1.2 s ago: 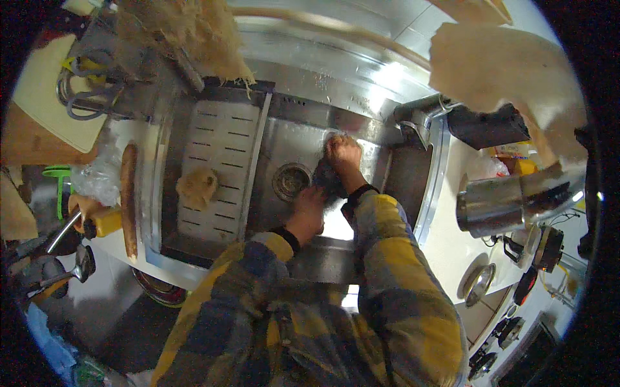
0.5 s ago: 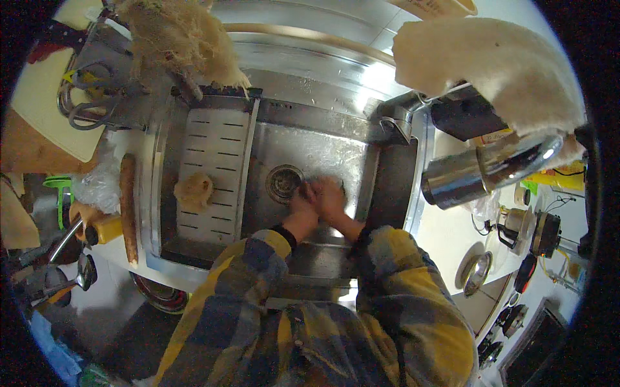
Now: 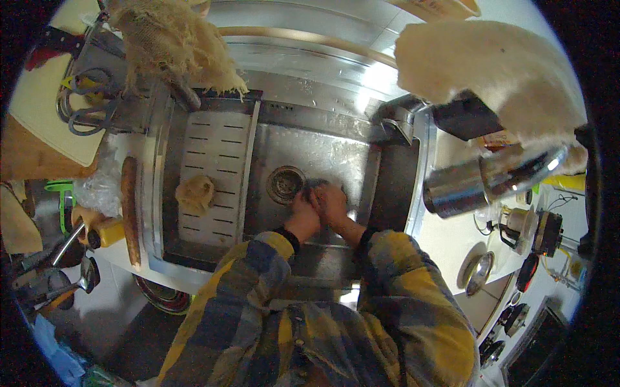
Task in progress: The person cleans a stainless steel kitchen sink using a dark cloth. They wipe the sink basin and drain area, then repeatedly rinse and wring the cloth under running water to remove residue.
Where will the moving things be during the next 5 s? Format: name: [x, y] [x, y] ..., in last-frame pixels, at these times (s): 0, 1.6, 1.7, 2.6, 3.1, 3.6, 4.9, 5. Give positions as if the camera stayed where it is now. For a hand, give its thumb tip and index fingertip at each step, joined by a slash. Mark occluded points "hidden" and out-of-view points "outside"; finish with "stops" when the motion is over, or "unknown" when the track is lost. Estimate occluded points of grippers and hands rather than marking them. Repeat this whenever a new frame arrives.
dark grey cloth: [316, 188] [316, 170] [317, 169] [387, 233] [380, 254] [375, 262] [323, 228] [321, 227]
dark grey cloth: hidden [321, 161] [321, 160] hidden hidden hidden [433, 345] [433, 345]
left hand: [317, 220]/[321, 200] [319, 222]/[320, 200] [319, 220]/[321, 197] [373, 235]/[378, 201] [363, 235]/[365, 226] [333, 231]/[344, 219] [308, 192]/[324, 200] [315, 188]/[329, 192]
right hand: [315, 187]/[322, 186] [322, 150]/[326, 151] [324, 148]/[329, 150] [409, 203]/[398, 208] [404, 263]/[395, 227] [441, 244]/[427, 246] [301, 207]/[304, 206] [318, 188]/[318, 190]

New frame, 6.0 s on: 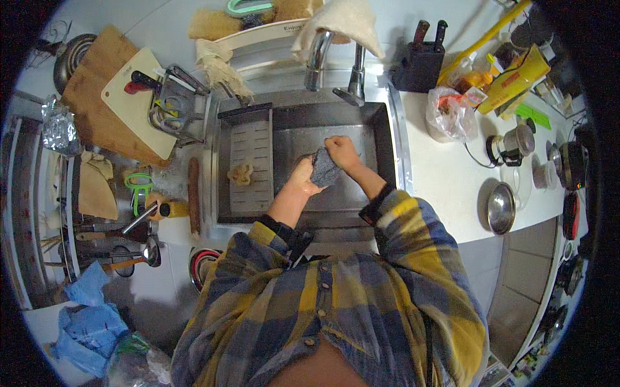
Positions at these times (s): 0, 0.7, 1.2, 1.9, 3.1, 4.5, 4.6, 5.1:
dark grey cloth: [324, 167] [305, 173] [307, 167] [322, 172] [325, 160] [317, 177] [323, 169] [330, 166]
left hand: [318, 156]/[328, 156] [307, 157]/[316, 159] [304, 157]/[311, 157] [314, 153]/[326, 154] [309, 153]/[312, 153] [313, 154]/[316, 162] [318, 150]/[324, 157] [320, 160]/[323, 161]
right hand: [326, 144]/[328, 147] [296, 183]/[304, 175] [296, 169]/[306, 174] [322, 148]/[330, 156] [320, 148]/[326, 137] [311, 152]/[320, 159] [325, 147]/[332, 155] [331, 171]/[338, 167]

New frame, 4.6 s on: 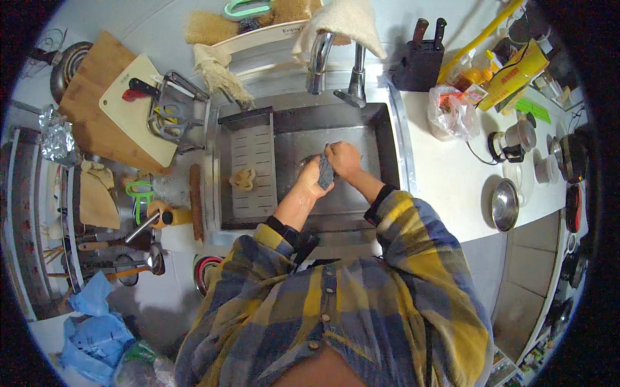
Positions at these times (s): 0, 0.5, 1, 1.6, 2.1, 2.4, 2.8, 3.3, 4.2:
dark grey cloth: [325, 170] [333, 167] [336, 163] [325, 149] [313, 141] [311, 145] [311, 156] [328, 192] [328, 192]
dark grey cloth: [344, 167] [344, 167] [344, 167] [344, 167] [344, 167] [344, 167] [344, 167] [340, 158] [352, 177]
left hand: [320, 152]/[326, 158] [323, 162]/[326, 163] [307, 163]/[308, 158] [285, 151]/[293, 141] [276, 141]/[296, 129] [269, 143]/[276, 127] [275, 150]/[282, 137] [294, 174]/[299, 163] [339, 144]/[335, 135]
right hand: [327, 148]/[334, 157] [335, 172]/[341, 169] [369, 146]/[363, 153] [377, 162]/[374, 166] [346, 148]/[324, 154] [361, 141]/[348, 144] [359, 148]/[359, 148] [338, 179]/[337, 172] [347, 132]/[342, 128]

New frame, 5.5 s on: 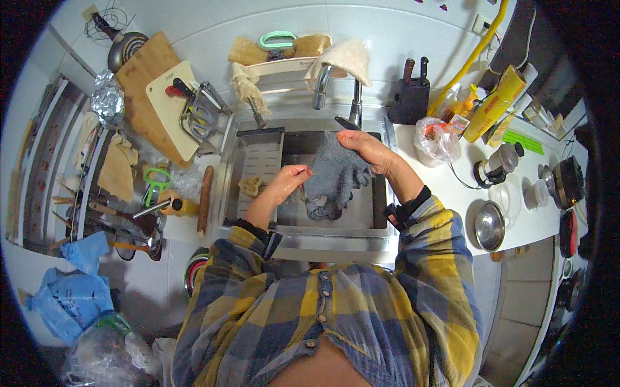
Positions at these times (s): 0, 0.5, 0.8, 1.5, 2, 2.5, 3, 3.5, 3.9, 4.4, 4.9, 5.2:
dark grey cloth: [336, 172] [342, 168] [330, 178] [323, 179] [329, 167] [333, 173] [328, 167] [324, 167] [325, 175] [326, 183] [327, 180] [329, 178]
left hand: [311, 175]/[314, 177] [309, 187]/[311, 185] [300, 174]/[302, 178] [294, 164]/[298, 165] [306, 149]/[328, 169] [315, 172]/[318, 164] [322, 163]/[325, 164] [309, 153]/[316, 161] [314, 160]/[325, 165] [327, 175]/[333, 177] stops
right hand: [339, 140]/[332, 143] [358, 133]/[351, 131] [366, 150]/[363, 150] [352, 168]/[351, 167] [319, 175]/[326, 165] [335, 161]/[327, 162] [340, 151]/[336, 154] [328, 151]/[331, 153] [307, 165]/[316, 172] [324, 168]/[327, 173] [322, 172]/[325, 179] [329, 168]/[333, 175]

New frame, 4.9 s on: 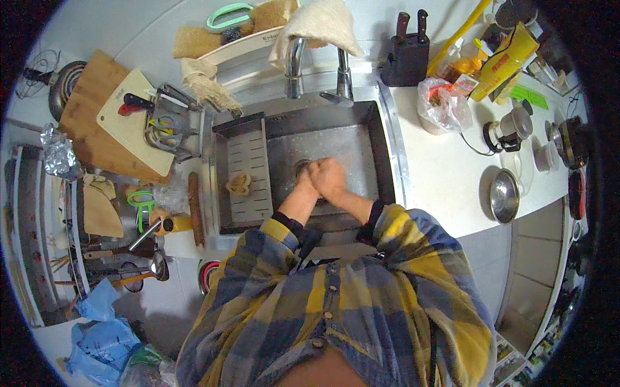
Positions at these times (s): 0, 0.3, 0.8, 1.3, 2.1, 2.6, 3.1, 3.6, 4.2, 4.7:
dark grey cloth: [326, 176] [327, 173] [326, 169] [326, 172] [327, 176] [328, 174] [320, 162] [322, 168] hidden hidden
left hand: [324, 156]/[331, 161] [328, 158]/[335, 161] [321, 155]/[327, 159] [311, 153]/[334, 162] [319, 155]/[325, 160] [324, 156]/[334, 157] [308, 153]/[322, 150] [314, 152]/[323, 153] [314, 153]/[323, 154] [304, 158]/[313, 159]
right hand: [319, 158]/[324, 164] [326, 150]/[331, 157] [328, 144]/[330, 154] [303, 162]/[311, 165] [316, 156]/[321, 160] [322, 151]/[326, 157] [317, 163]/[328, 147] [315, 145]/[325, 150] [305, 157]/[314, 165] [301, 162]/[310, 169]

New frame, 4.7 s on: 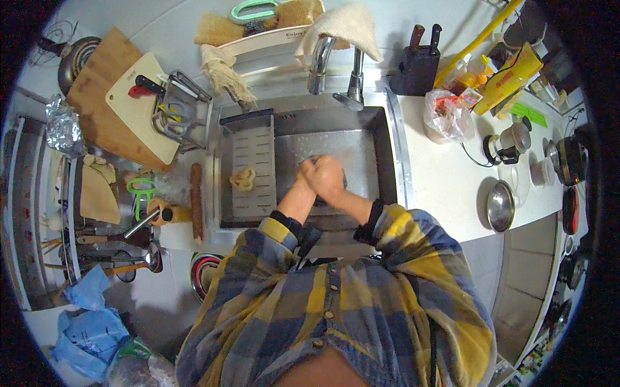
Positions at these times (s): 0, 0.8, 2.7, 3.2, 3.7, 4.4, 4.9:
dark grey cloth: [333, 196] [333, 196] [333, 196] [333, 196] [333, 196] [322, 174] [349, 170]
dark grey cloth: hidden [323, 160] [322, 177] [322, 172] [338, 182] [322, 167] [354, 161]
left hand: [310, 157]/[319, 159] [319, 159]/[322, 136] [321, 153]/[329, 155] [318, 154]/[326, 154] [300, 175]/[307, 186] [310, 158]/[328, 163] [336, 160]/[347, 167]
right hand: [308, 160]/[316, 168] [341, 196]/[344, 183] [322, 151]/[326, 158] [320, 148]/[324, 153] [336, 173]/[339, 165] [331, 189]/[324, 172] [363, 160]/[360, 146]

